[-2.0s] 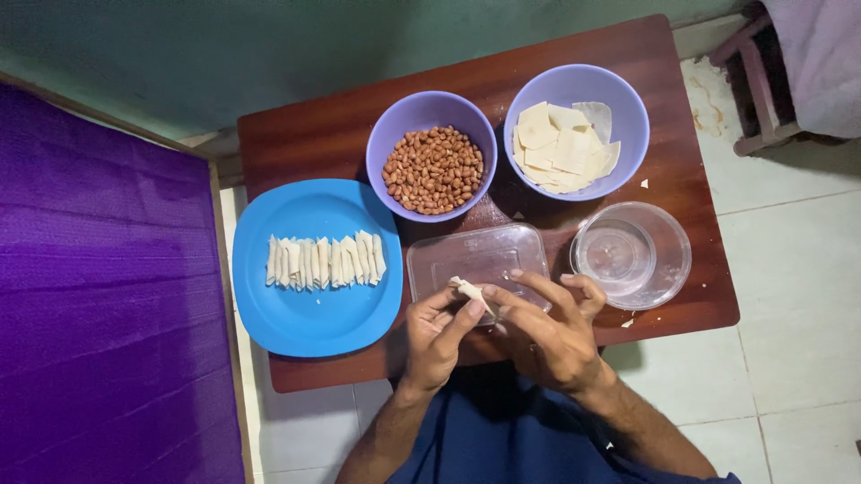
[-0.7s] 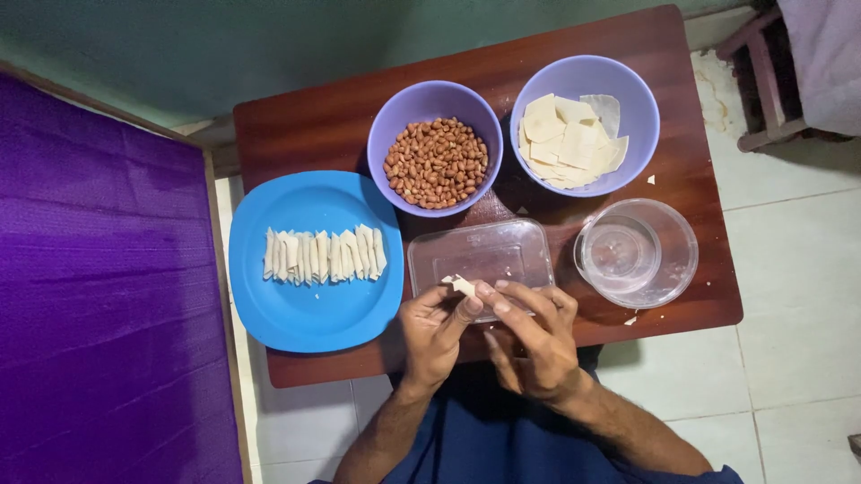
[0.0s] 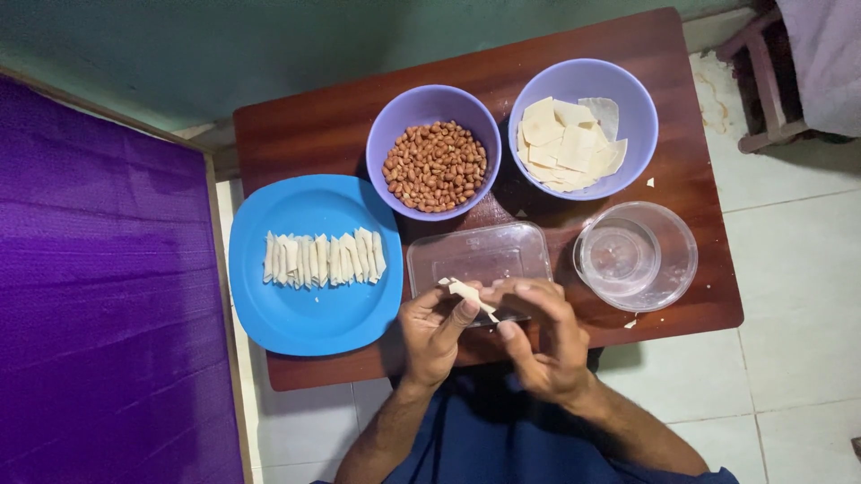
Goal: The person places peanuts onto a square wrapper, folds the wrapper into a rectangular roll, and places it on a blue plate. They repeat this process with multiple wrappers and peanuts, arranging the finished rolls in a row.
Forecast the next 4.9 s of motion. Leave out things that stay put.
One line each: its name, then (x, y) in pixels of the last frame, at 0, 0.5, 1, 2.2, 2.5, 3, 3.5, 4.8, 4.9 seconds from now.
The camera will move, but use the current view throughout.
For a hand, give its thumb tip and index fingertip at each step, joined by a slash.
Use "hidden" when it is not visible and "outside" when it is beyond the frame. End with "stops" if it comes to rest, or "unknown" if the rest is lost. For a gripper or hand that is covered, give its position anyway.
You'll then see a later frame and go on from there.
rolled white wrapper: (468, 296) (450, 294) (420, 310) (429, 317) (434, 315) (444, 316) (446, 309) (317, 288) (319, 283)
left hand: (475, 302)/(476, 286) (465, 303)/(466, 290) (433, 309)/(426, 287) (442, 312)/(435, 296) (444, 313)/(437, 296) (451, 316)/(446, 298) (449, 311)/(443, 296) (346, 300)/(320, 278) (335, 296)/(316, 276)
right hand: (504, 326)/(518, 290) (463, 326)/(491, 300) (437, 313)/(442, 276) (463, 308)/(459, 309) (464, 312)/(462, 310) (481, 311)/(474, 308) (468, 317)/(471, 276) (334, 288)/(334, 288) (338, 279)/(332, 274)

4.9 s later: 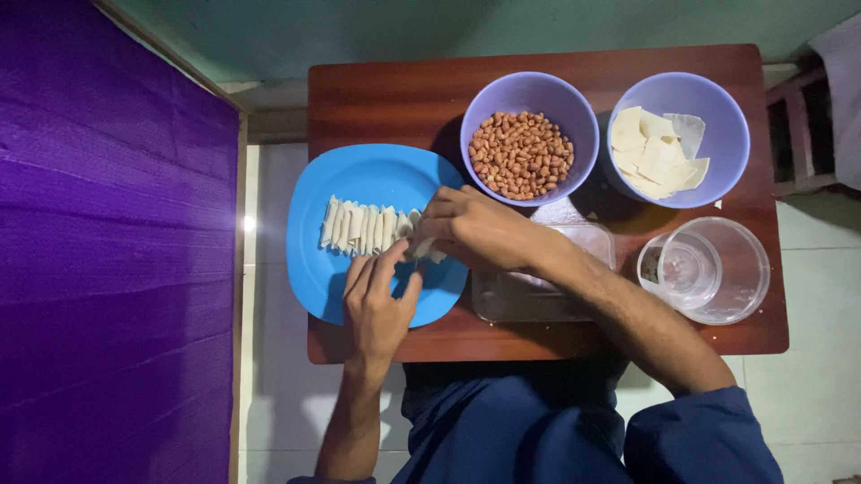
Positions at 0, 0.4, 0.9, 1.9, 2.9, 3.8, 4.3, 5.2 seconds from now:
rolled white wrapper: (425, 249) (418, 241) (418, 241) (439, 238) (538, 218) hidden hidden hidden
thin square wrapper: (686, 132) (686, 132) (686, 132) (686, 132) (686, 132) (695, 127) (700, 124) (713, 128)
left hand: (413, 269)/(406, 244) (407, 264)/(398, 229) (411, 267)/(395, 222) (425, 273)/(405, 231) (632, 304)/(633, 295) (780, 110)/(768, 109) (742, 94)/(726, 96) (759, 104)/(761, 104)
right hand: (429, 250)/(425, 244) (428, 238)/(415, 236) (421, 232)/(417, 231) (444, 229)/(440, 230) (697, 268)/(696, 237) (803, 142)/(800, 127) (803, 150)/(809, 129) (771, 129)/(763, 124)

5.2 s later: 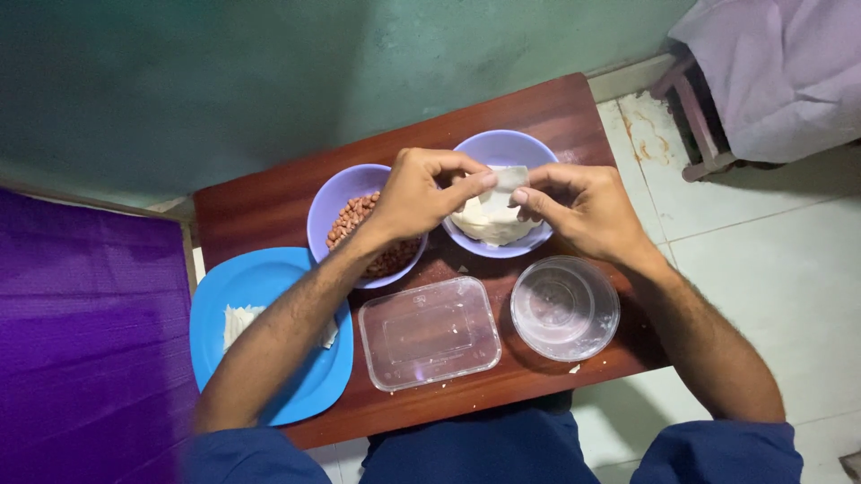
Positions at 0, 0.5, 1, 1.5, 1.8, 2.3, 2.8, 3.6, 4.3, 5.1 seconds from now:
thin square wrapper: (504, 184) (501, 200) (489, 195) (466, 178) (455, 173) (457, 180) (456, 181) (459, 184) (469, 172) (491, 198)
thin square wrapper: hidden hidden hidden hidden hidden hidden hidden (499, 212) (517, 197) (506, 204)
left hand: (492, 179)/(497, 176) (485, 198)/(490, 181) (483, 213)/(471, 163) (466, 182)/(462, 187) (448, 171)/(455, 175) (450, 177)/(453, 181) (450, 178)/(453, 183) (454, 182)/(455, 189) (458, 186)/(445, 110) (508, 200)/(508, 191)
right hand: (517, 193)/(509, 190) (526, 200)/(504, 178) (500, 198)/(497, 184) (503, 165)/(489, 157) (482, 242)/(475, 189) (504, 229)/(496, 205) (526, 203)/(508, 193) (507, 197)/(506, 194) (525, 195)/(506, 194) (511, 203)/(494, 171)

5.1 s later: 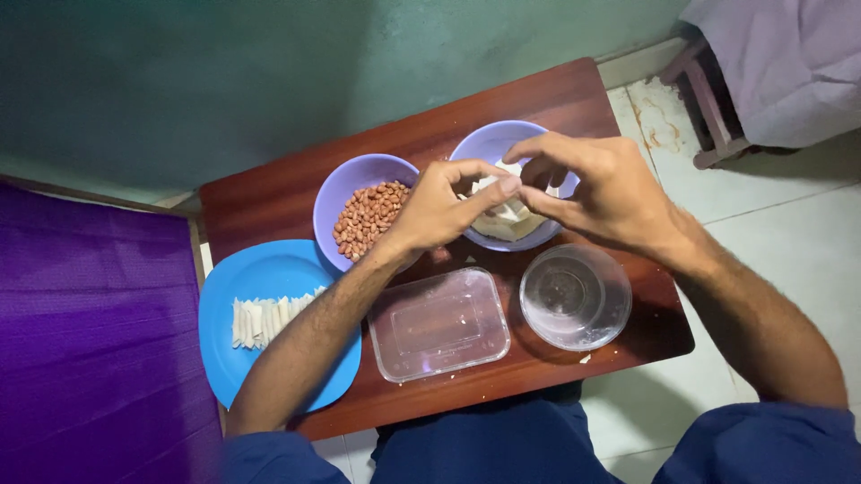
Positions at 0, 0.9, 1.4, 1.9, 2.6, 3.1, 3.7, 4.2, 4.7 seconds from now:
thin square wrapper: (499, 186) (501, 190) (507, 182) (534, 163) (515, 192) (482, 234) (450, 326) (436, 370) (420, 363)
thin square wrapper: (515, 188) (512, 188) (501, 207) (500, 201) hidden hidden hidden hidden hidden
left hand: (517, 184)/(517, 176) (501, 197)/(503, 200) (496, 205)/(499, 185) (497, 196)/(509, 167) (516, 202)/(510, 198) (470, 252)/(470, 235) (432, 326)/(435, 311) (427, 365)/(415, 343) (406, 365)/(399, 357)
right hand: (520, 188)/(503, 155) (510, 204)/(503, 156) (520, 191)/(513, 177) (543, 166)/(536, 158) (523, 193)/(519, 192) (485, 244)/(483, 238) (460, 330)/(449, 320) (450, 379)/(440, 346) (450, 371)/(426, 367)

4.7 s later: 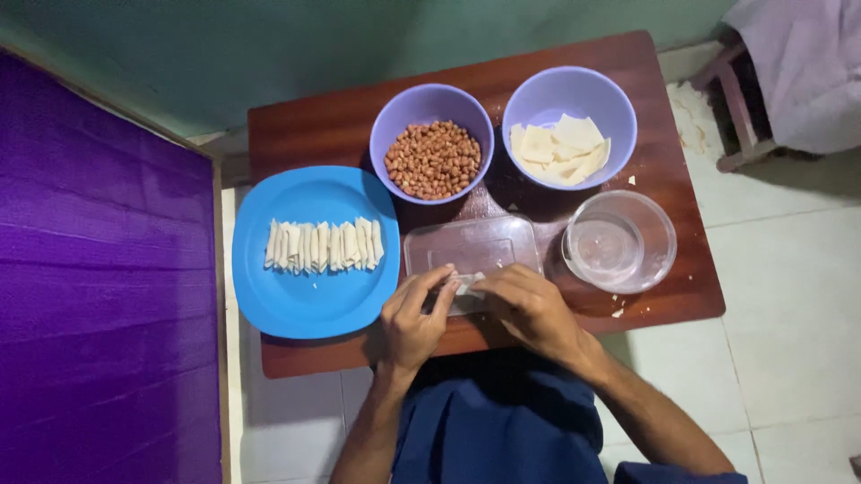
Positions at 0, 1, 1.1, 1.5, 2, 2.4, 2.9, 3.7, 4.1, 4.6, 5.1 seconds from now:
left hand: (457, 279)/(453, 267) (463, 272)/(466, 268) (462, 271)/(467, 268) (454, 274)/(460, 272) (465, 272)/(462, 265) (469, 278)/(466, 282) (403, 216)/(405, 212) (428, 172)/(431, 127) (417, 154)/(428, 136) (417, 149)/(428, 127) (418, 155)/(425, 122)
right hand: (492, 300)/(472, 289) (496, 297)/(480, 272) (494, 299)/(478, 276) (517, 251)/(483, 225) (438, 180)/(404, 149) (434, 148)/(433, 153) (440, 130)/(430, 129) (443, 117)/(439, 112) (432, 111)/(439, 106) (433, 113)/(426, 104) (430, 126)/(433, 121)

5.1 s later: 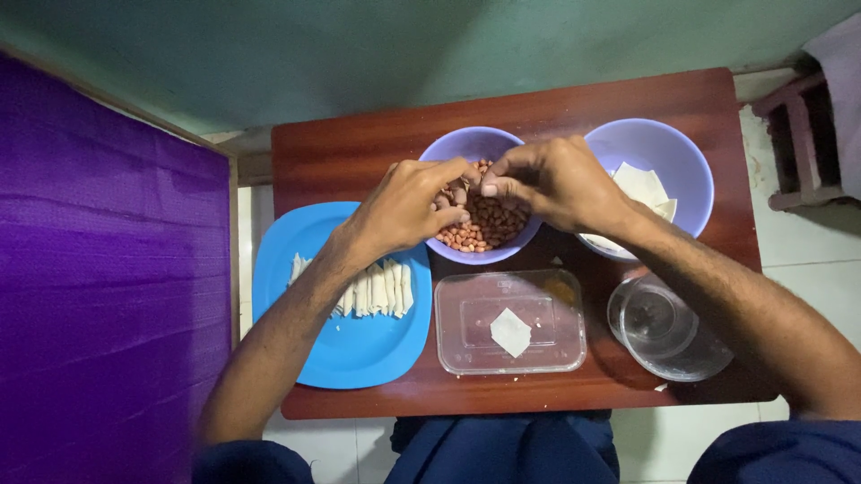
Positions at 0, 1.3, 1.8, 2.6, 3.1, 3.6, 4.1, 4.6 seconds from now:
pinch of peanuts: (479, 181) (499, 175) (492, 178) (447, 190) (447, 185) (442, 188) (441, 186) (442, 197)
left hand: (464, 218)/(475, 184) (484, 201)/(500, 178) (496, 185)/(498, 174) (446, 197)/(442, 190) (445, 193)/(439, 188) (440, 193)/(440, 188) (437, 191)/(439, 184) (442, 205)/(439, 195)
right hand: (483, 194)/(486, 186) (513, 151)/(531, 174) (493, 180)/(505, 187) (489, 209)/(480, 204) (488, 247)/(486, 245) (471, 246)/(471, 243) (468, 200)/(451, 190) (478, 242)/(446, 195)

